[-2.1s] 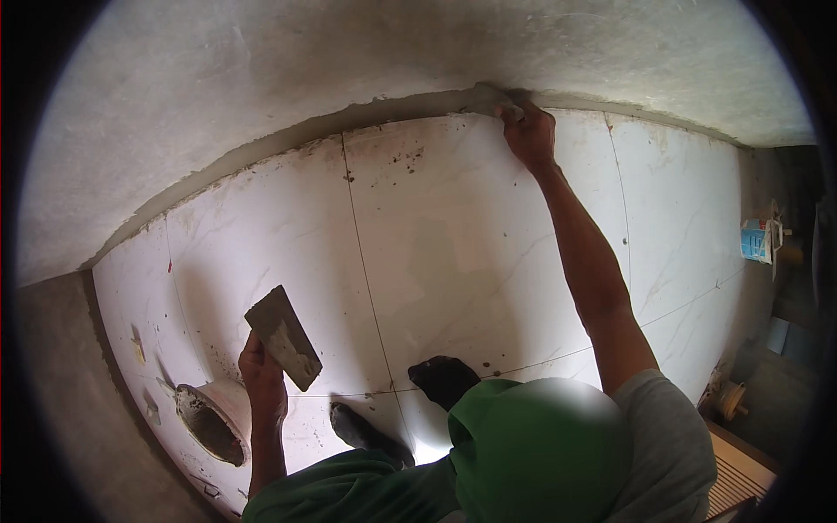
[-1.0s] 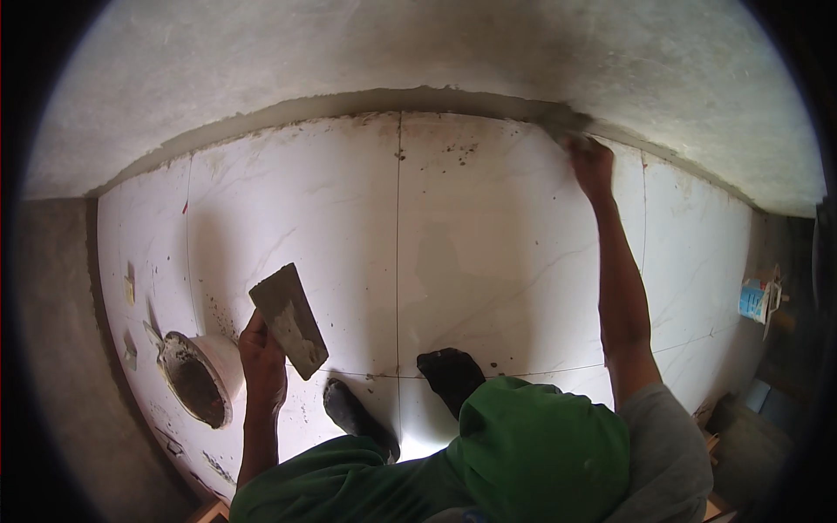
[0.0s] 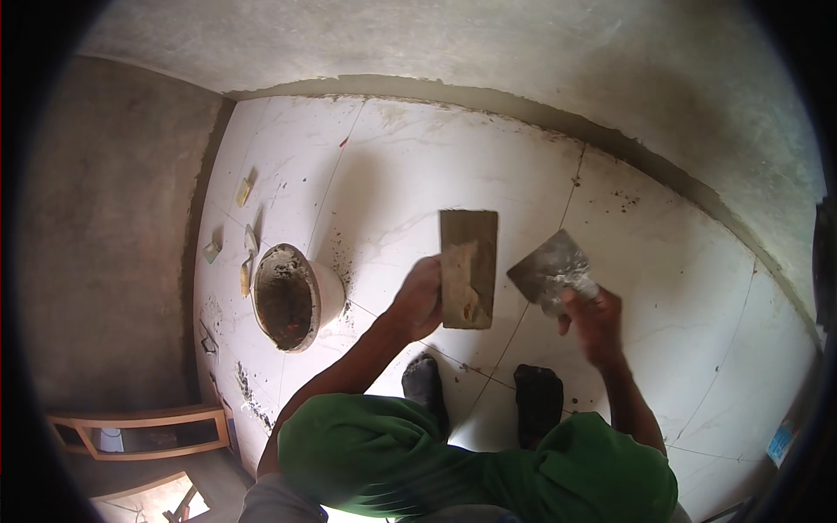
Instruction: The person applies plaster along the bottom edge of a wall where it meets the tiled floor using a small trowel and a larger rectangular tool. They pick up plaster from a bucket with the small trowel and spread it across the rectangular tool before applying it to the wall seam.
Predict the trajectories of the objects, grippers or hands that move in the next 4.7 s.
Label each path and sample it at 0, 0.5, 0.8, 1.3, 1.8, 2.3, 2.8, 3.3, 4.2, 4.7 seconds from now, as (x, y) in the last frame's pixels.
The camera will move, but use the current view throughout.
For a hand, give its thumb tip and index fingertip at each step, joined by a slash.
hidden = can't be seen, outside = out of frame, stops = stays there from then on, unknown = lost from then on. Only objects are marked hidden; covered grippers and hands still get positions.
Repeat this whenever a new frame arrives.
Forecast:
large rectangular plastering trowel: (468, 268) (474, 277) (448, 238) (494, 257) (476, 273) (458, 271) (440, 274) (429, 285) (447, 279) (434, 292)
small wide-bladed scraper trowel: (553, 272) (547, 278) (526, 279) (535, 243) (590, 134) (572, 127) (573, 124) (528, 111) (679, 191) (672, 170)
left hand: (460, 268)/(478, 261) (453, 273)/(472, 269) (442, 244)/(456, 226) (485, 247)/(498, 236) (466, 268)/(479, 257) (452, 268)/(464, 257) (432, 270)/(444, 260) (422, 281)/(433, 272) (440, 273)/(450, 265) (427, 284)/(437, 276)
right hand: (565, 295)/(559, 284) (564, 287)/(552, 290) (551, 310)/(545, 289) (550, 294)/(547, 256) (598, 153)/(599, 148) (579, 154)/(579, 150) (577, 141)/(581, 143) (535, 131)/(536, 132) (679, 202)/(680, 206) (681, 186)/(684, 182)

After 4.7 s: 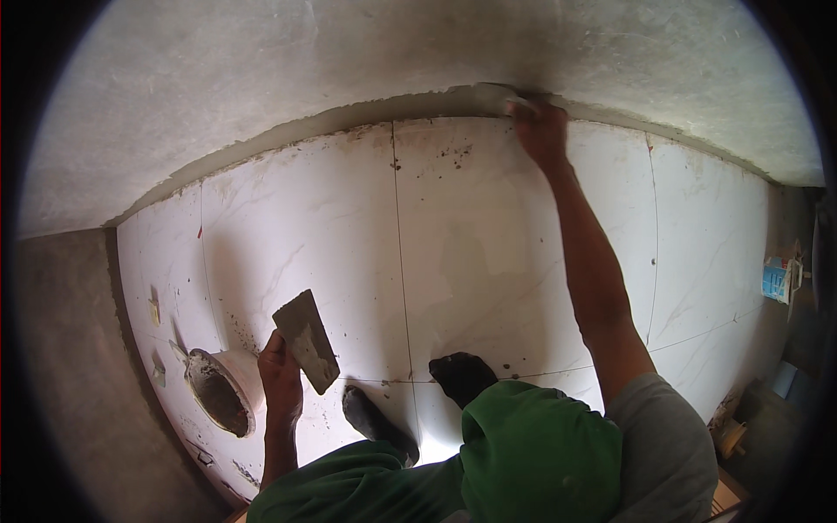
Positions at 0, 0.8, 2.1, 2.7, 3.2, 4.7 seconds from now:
large rectangular plastering trowel: (306, 341) (311, 336) (301, 301) (317, 322) (296, 344) (298, 354)
small wide-bladed scraper trowel: (500, 98) (517, 107) (416, 262) (295, 224) (264, 138) (237, 154)
left hand: (296, 338)/(302, 325) (301, 333)/(307, 320) (297, 314)/(304, 291) (303, 320)/(311, 303) (290, 347)/(293, 333) (293, 360)/(292, 344)
right hand: (516, 108)/(521, 102) (526, 115)/(533, 120) (428, 279)/(423, 267) (331, 245)/(305, 228) (273, 148)/(282, 149) (252, 170)/(255, 171)

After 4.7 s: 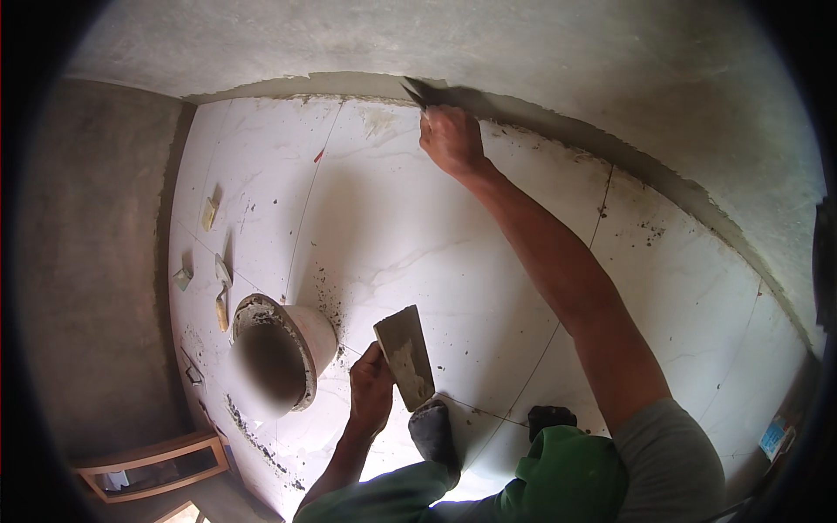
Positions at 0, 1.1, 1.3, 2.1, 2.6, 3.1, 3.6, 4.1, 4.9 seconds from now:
large rectangular plastering trowel: (405, 357) (404, 366) (419, 356) (406, 362) (415, 364) (424, 362) (428, 358) (440, 357) (494, 360)
small wide-bladed scraper trowel: (417, 95) (547, 126) (477, 135) (418, 94) (485, 106) (561, 130) (632, 167) (691, 209) (548, 360)
left hand: (397, 362)/(401, 343) (396, 365)/(402, 350) (408, 354)/(418, 342) (396, 361)/(404, 350) (405, 366)/(412, 352) (410, 359)/(421, 347) (418, 352)/(428, 343) (432, 351)/(440, 343) (494, 364)/(502, 353)
right hand: (428, 123)/(432, 127) (540, 145)/(545, 157) (485, 150)/(492, 157) (424, 120)/(429, 125) (489, 132)/(494, 140) (563, 154)/(567, 164) (635, 187)/(636, 197) (696, 226)/(693, 231) (580, 355)/(563, 357)

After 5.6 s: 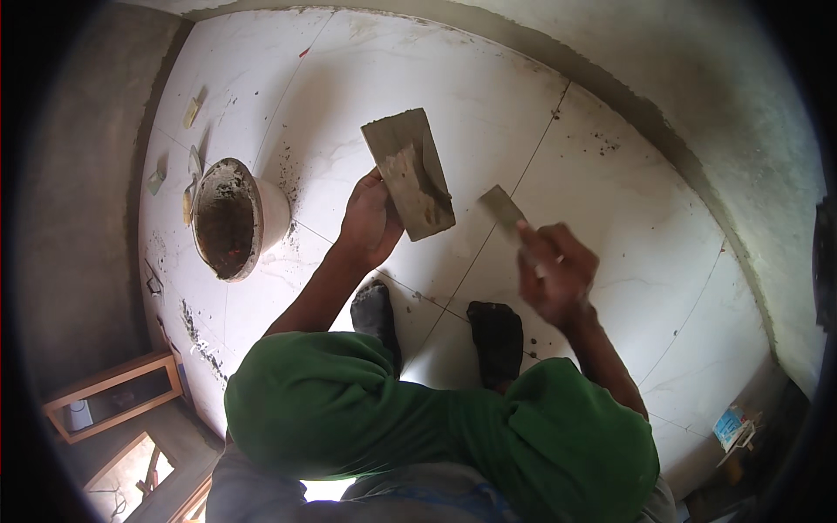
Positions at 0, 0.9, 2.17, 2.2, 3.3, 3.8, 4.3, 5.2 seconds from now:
large rectangular plastering trowel: (409, 174) (426, 177) (384, 179) (385, 180) (360, 199) (365, 190) (356, 187) (356, 193)
small wide-bladed scraper trowel: (506, 214) (682, 206) (675, 171) (665, 158) (660, 139) (702, 199) (685, 157) (676, 172)
left hand: (396, 174)/(418, 159) (418, 163)/(436, 157) (382, 162)/(390, 157) (383, 164)/(390, 158) (357, 183)/(366, 177) (368, 176)/(374, 169) (358, 175)/(364, 167) (355, 181)/(362, 174)
right hand: (526, 246)/(523, 224) (680, 231)/(681, 225) (682, 185)/(683, 182) (674, 174)/(675, 173) (662, 154)/(663, 159) (699, 206)/(701, 205) (687, 168)/(687, 171) (681, 183)/(681, 183)

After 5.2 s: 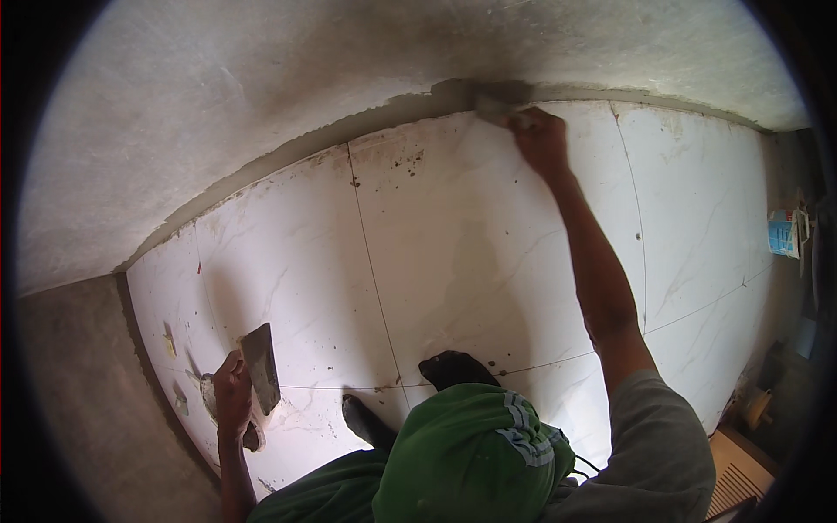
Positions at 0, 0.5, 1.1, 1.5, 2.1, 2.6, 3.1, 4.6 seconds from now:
small wide-bladed scraper trowel: (497, 111) (471, 115) (512, 103) (408, 113) (523, 107) (486, 90) (419, 97) (417, 109)
right hand: (508, 116)/(513, 113) (479, 123)/(486, 122) (511, 113)/(515, 116) (420, 128)/(427, 129) (528, 118)/(532, 121) (492, 103)/(500, 102) (429, 114)/(440, 115) (435, 131)/(439, 130)

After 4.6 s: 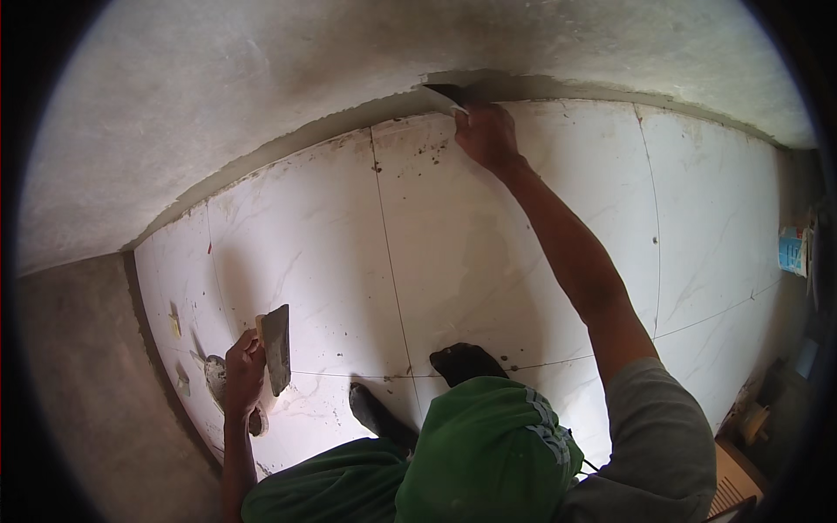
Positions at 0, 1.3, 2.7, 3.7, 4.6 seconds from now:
large rectangular plastering trowel: (276, 348) (337, 300) (308, 293) (286, 311) (291, 309)
small wide-bladed scraper trowel: (445, 97) (359, 300) (599, 145) (553, 103) (616, 111)
left hand: (266, 340)/(272, 332) (321, 302)/(345, 285) (300, 292)/(299, 280) (278, 307)/(280, 297) (276, 312)/(278, 301)
right hand: (462, 120)/(466, 120) (380, 298)/(371, 302) (607, 152)/(596, 147) (571, 94)/(567, 95) (615, 101)/(608, 98)

